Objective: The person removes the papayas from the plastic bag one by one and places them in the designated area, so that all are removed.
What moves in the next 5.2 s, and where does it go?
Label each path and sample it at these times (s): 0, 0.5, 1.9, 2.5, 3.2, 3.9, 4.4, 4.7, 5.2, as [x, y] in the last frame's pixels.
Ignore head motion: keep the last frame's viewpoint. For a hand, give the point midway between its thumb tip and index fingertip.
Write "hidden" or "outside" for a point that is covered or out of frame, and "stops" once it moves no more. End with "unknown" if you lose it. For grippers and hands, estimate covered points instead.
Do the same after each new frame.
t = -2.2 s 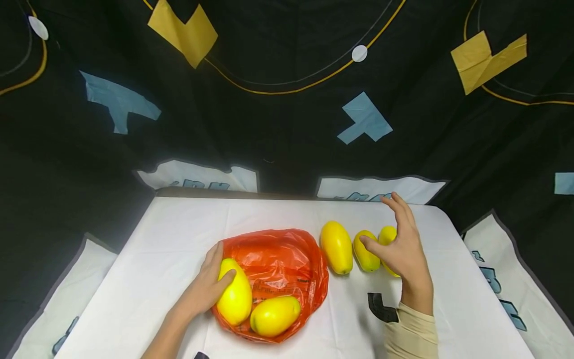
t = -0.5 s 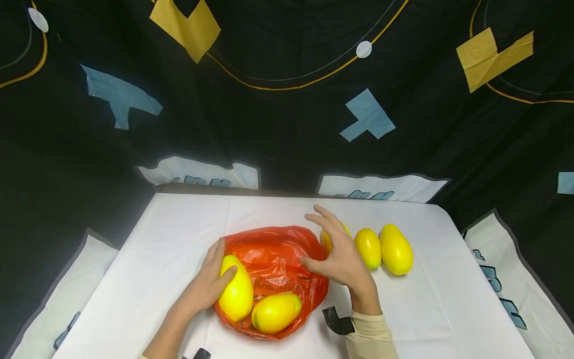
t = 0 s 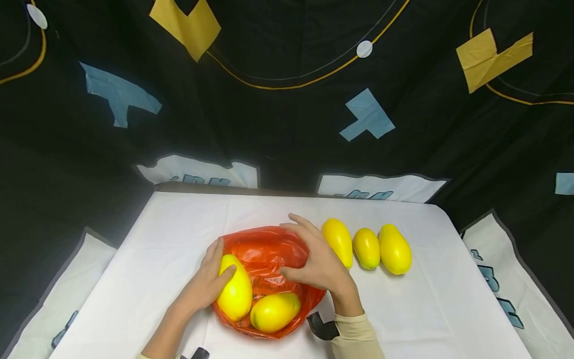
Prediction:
large yellow papaya: [234, 288] [234, 288] [235, 288] [234, 286] [244, 275] [267, 261] [280, 254] [288, 251] [302, 249]
right hand: [273, 249] [252, 256] [221, 283] [220, 285] [232, 274] [255, 260] [269, 254] [277, 251] [292, 248]

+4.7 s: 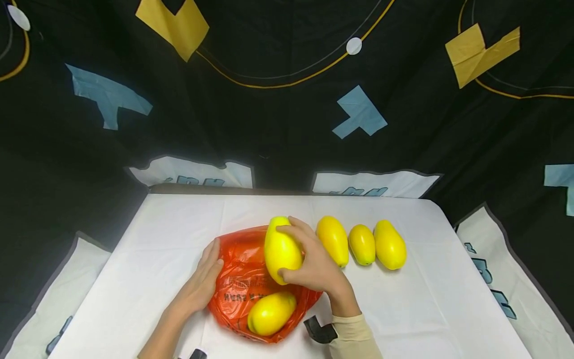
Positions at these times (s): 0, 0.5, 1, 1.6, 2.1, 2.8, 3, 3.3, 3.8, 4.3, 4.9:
large yellow papaya: [283, 250] [297, 247] [315, 249] [330, 253] [342, 265] [350, 280] [351, 285] [353, 291] [356, 300] stops
right hand: [272, 250] [287, 247] [304, 247] [320, 253] [331, 262] [338, 277] [339, 281] [340, 287] [341, 295] [342, 296] [349, 282]

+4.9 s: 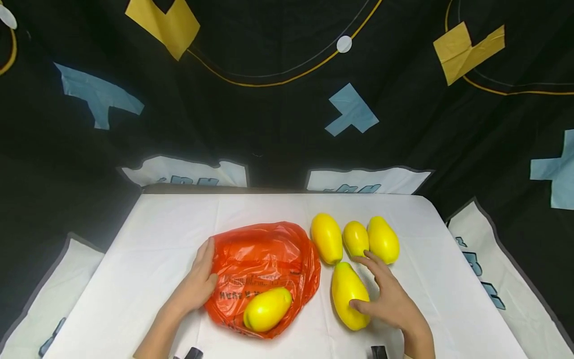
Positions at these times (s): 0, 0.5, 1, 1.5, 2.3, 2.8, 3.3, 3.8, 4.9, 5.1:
small yellow papaya: [267, 309] [267, 309] [267, 309] [267, 309] [266, 309] [268, 301] [271, 298] [273, 294] [298, 275] [313, 269]
right hand: [344, 277] [341, 251] [313, 248] [287, 255] [249, 292] [246, 291] [247, 294] [249, 288] [277, 264] [290, 258]

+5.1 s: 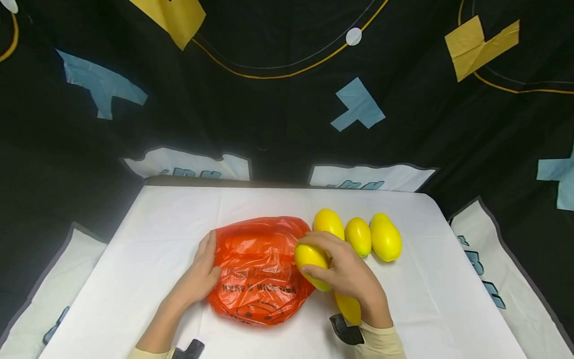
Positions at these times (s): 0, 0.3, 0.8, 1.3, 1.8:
small yellow papaya: [315, 266] [336, 261] [365, 265] [380, 271] [381, 280]
right hand: [292, 255] [316, 248] [348, 248] [362, 253] [363, 260]

